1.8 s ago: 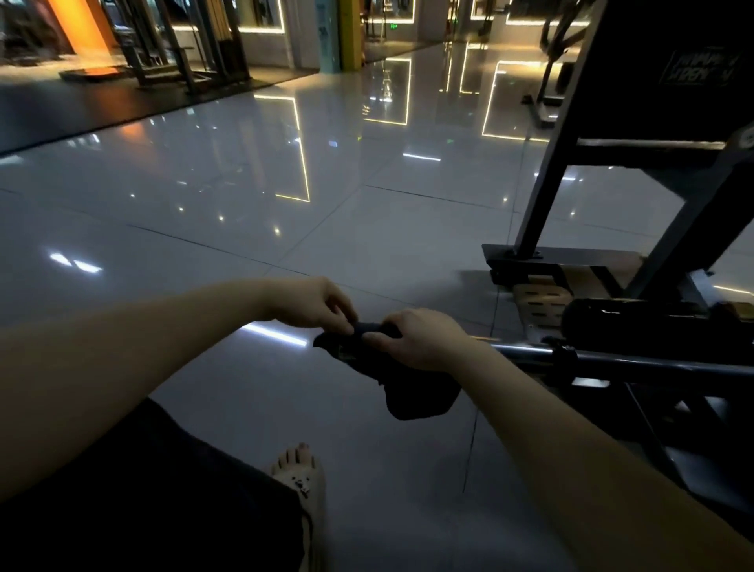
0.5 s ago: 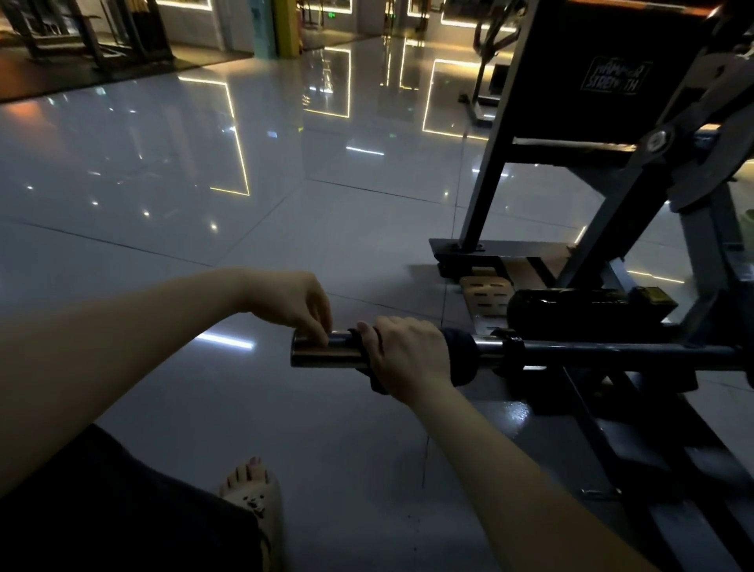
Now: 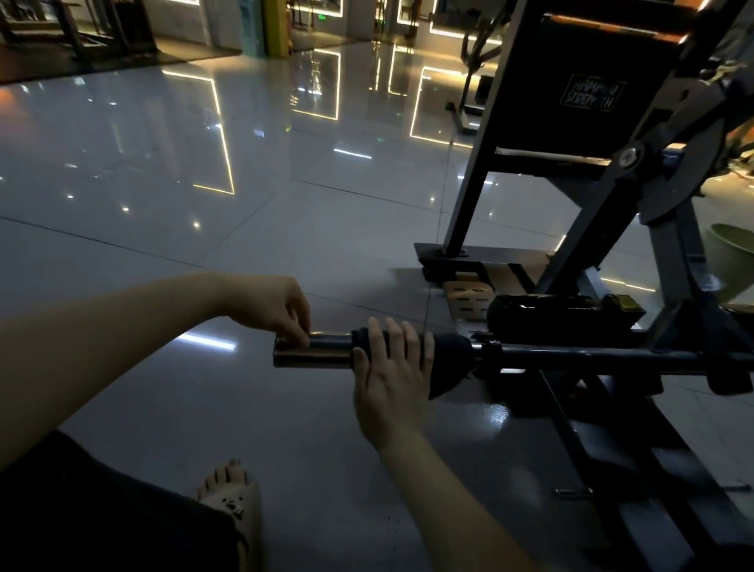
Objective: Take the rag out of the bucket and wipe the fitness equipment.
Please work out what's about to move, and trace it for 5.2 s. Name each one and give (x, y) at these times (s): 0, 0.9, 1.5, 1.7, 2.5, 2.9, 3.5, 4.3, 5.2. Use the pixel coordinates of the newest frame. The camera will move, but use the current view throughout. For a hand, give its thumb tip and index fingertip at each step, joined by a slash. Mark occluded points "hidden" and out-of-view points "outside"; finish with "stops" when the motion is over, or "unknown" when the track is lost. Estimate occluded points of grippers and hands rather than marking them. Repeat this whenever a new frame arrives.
dark blue rag: (418, 357) (367, 367) (363, 355) (370, 358) (428, 361) (451, 367) (536, 364) (560, 366) (625, 361)
left hand: (309, 341)/(307, 334) (348, 352)/(362, 333) (318, 345)/(325, 329) (339, 340)/(331, 329) (417, 355)/(422, 333) (462, 351)/(461, 344) (542, 354)/(525, 342) (563, 361)/(579, 337) (609, 369)/(624, 340)
right hand: (361, 345)/(372, 325) (357, 359)/(369, 317) (407, 335)/(360, 340) (429, 346)/(387, 342) (449, 352)/(445, 367) (479, 355)/(471, 377) (556, 359)/(543, 356) (577, 366)/(603, 355) (627, 354)/(674, 365)

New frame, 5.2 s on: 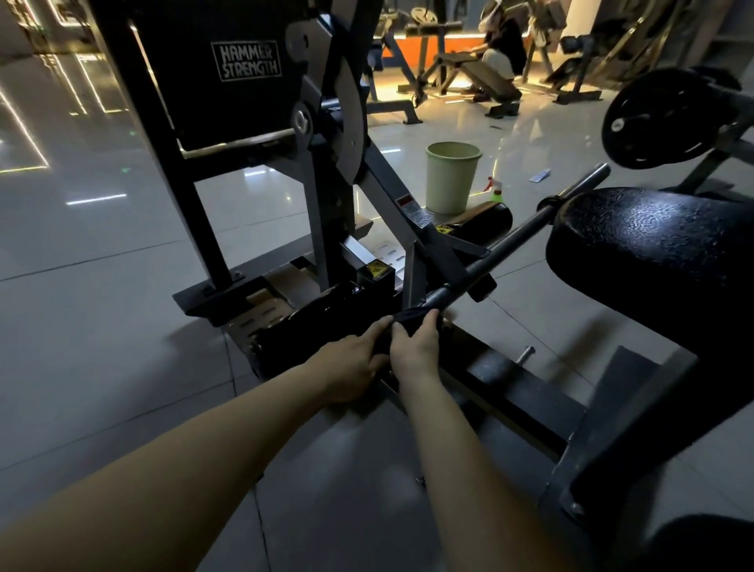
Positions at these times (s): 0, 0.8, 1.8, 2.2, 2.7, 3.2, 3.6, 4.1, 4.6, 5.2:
dark blue rag: (398, 333) (387, 344) (363, 363) (380, 343) (384, 341) (359, 369) (381, 347) (339, 372) (387, 341) (355, 374)
left hand: (388, 353)/(389, 312) (372, 370)/(377, 321) (343, 403)/(358, 340) (372, 369)/(381, 320) (370, 367)/(379, 320) (331, 404)/(357, 342) (370, 387)/(375, 327) (317, 421)/(351, 372) (373, 383)/(382, 333) (338, 404)/(358, 377)
right hand: (396, 326)/(435, 309) (388, 336)/(424, 329) (355, 353)/(407, 336) (389, 336)/(416, 324) (387, 318)/(423, 311) (365, 352)/(414, 341) (379, 332)/(425, 320) (334, 359)/(390, 345) (377, 333)/(417, 318) (344, 358)/(389, 351)

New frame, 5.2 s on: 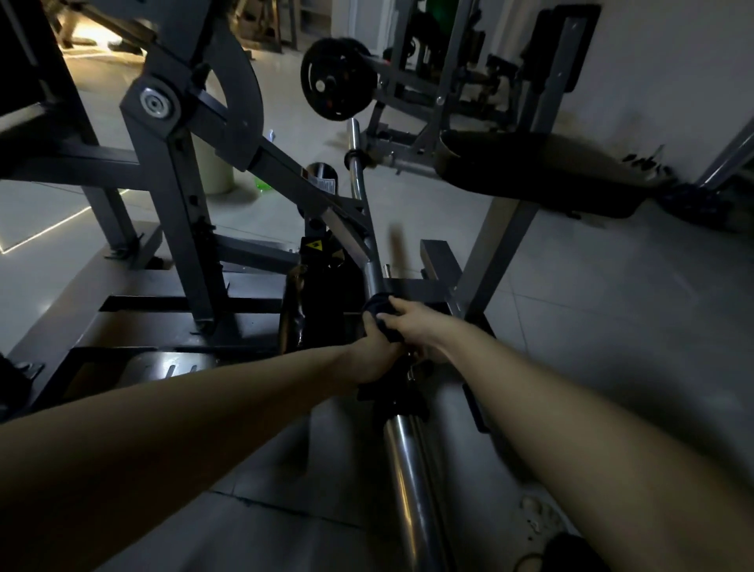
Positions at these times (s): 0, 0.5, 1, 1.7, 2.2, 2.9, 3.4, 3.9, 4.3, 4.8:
dark blue rag: (384, 323) (396, 383) (401, 412) (274, 403) (280, 391) (227, 283) (289, 298) (296, 352) (292, 283) (299, 344)
left hand: (400, 345)/(375, 329) (411, 378)/(401, 366) (373, 413)/(374, 416) (274, 367)/(281, 373) (276, 360)/(282, 351) (237, 264)/(235, 260) (305, 292)/(314, 280) (298, 333)/(312, 324) (302, 285)/(304, 276) (300, 321)/(311, 301)
right hand: (378, 314)/(389, 294) (393, 358)/(392, 360) (407, 373)/(403, 372) (328, 350)/(315, 337) (315, 359)/(309, 333) (302, 356)/(336, 330) (293, 378)/(339, 329) (309, 379)/(334, 333) (289, 354)/(335, 337) (320, 379)/(336, 342)

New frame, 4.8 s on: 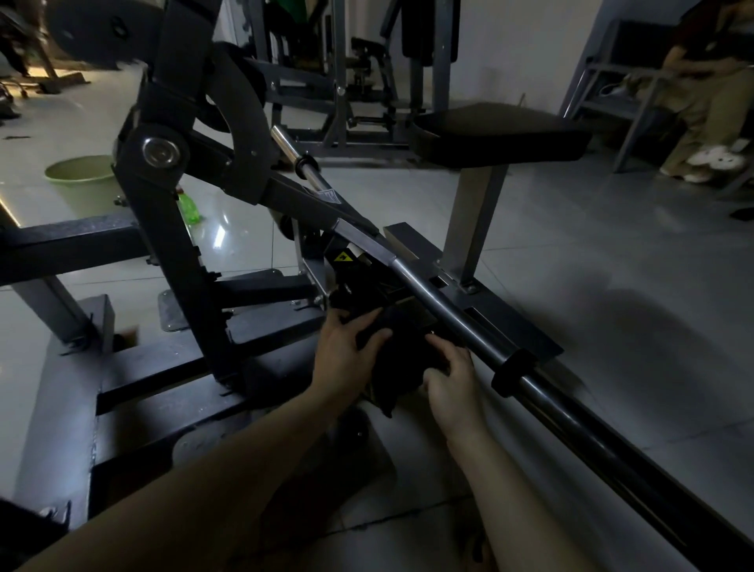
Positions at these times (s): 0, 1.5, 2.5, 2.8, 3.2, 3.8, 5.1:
dark blue rag: (391, 354) (318, 342) (376, 323) (345, 290) (386, 329) (342, 323) (376, 319)
left hand: (387, 331)/(381, 310) (321, 325)/(325, 316) (378, 329)/(387, 303) (358, 294)/(345, 274) (390, 334)/(390, 305) (342, 310)/(342, 298) (392, 333)/(395, 308)
right hand: (428, 377)/(422, 339) (411, 337)/(423, 354) (445, 336)/(416, 355) (438, 341)/(421, 353) (425, 341)/(427, 340) (383, 343)/(416, 340) (438, 340)/(428, 346)

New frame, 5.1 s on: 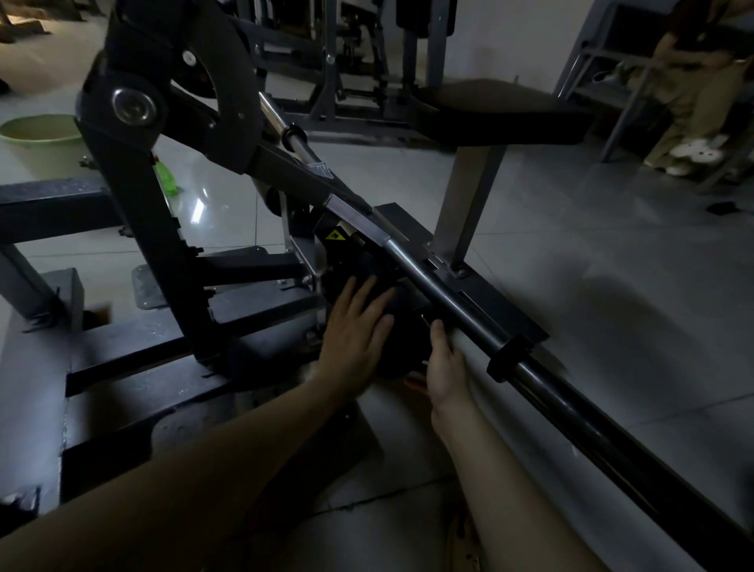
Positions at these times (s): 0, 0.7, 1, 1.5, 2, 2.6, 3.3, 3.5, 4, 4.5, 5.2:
dark blue rag: (370, 301) (344, 286) (352, 289) (375, 337) (330, 281) (326, 308) (374, 318) (384, 332) (355, 287) (344, 290) (345, 317)
left hand: (387, 316)/(390, 290) (362, 299)/(364, 272) (366, 291)/(374, 270) (402, 354)/(396, 312) (344, 274)/(317, 266) (334, 302)/(332, 293) (406, 313)/(420, 308) (402, 343)/(412, 313) (376, 300)/(354, 266) (366, 305)/(349, 266) (356, 333)/(345, 301)
right hand: (433, 324)/(422, 330) (383, 332)/(404, 324) (412, 320)/(401, 331) (414, 307)/(397, 331) (407, 331)/(423, 330) (398, 317)/(402, 332) (442, 320)/(415, 335) (455, 321)/(425, 330) (436, 315)/(416, 331) (428, 320)/(410, 334) (377, 328)/(402, 330)

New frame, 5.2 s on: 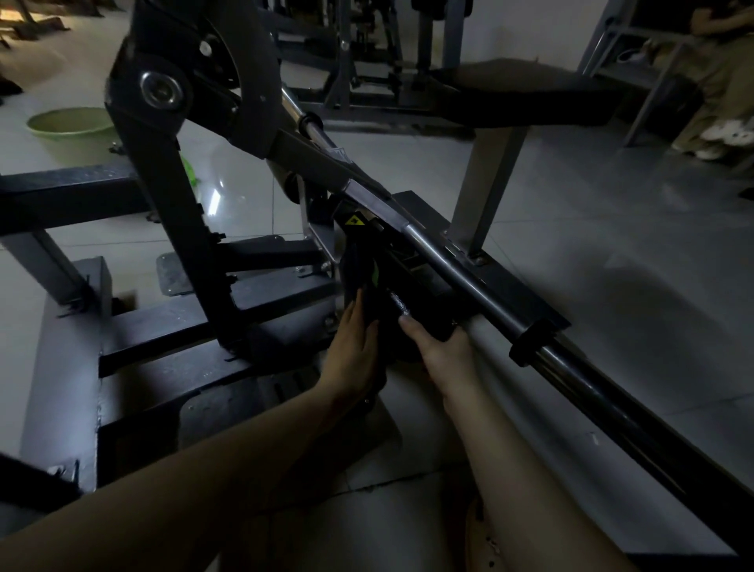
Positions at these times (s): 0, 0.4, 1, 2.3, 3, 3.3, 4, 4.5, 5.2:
dark blue rag: (365, 301) (345, 312) (394, 273) (370, 284) (373, 346) (354, 324) (386, 312) (362, 279) (391, 298)
left hand: (377, 316)/(366, 285) (343, 298)/(334, 286) (408, 267)/(400, 256) (382, 263)/(384, 245) (365, 312)/(376, 306) (351, 291)/(362, 280) (429, 327)/(443, 311) (374, 253)/(367, 237) (404, 285)/(409, 266)
right hand: (399, 311)/(422, 315) (418, 300)/(442, 320) (445, 311)/(421, 332) (437, 319)/(420, 332) (399, 305)/(430, 310) (423, 290)/(421, 320) (466, 299)/(434, 317) (456, 304)/(431, 320) (460, 305)/(432, 320)

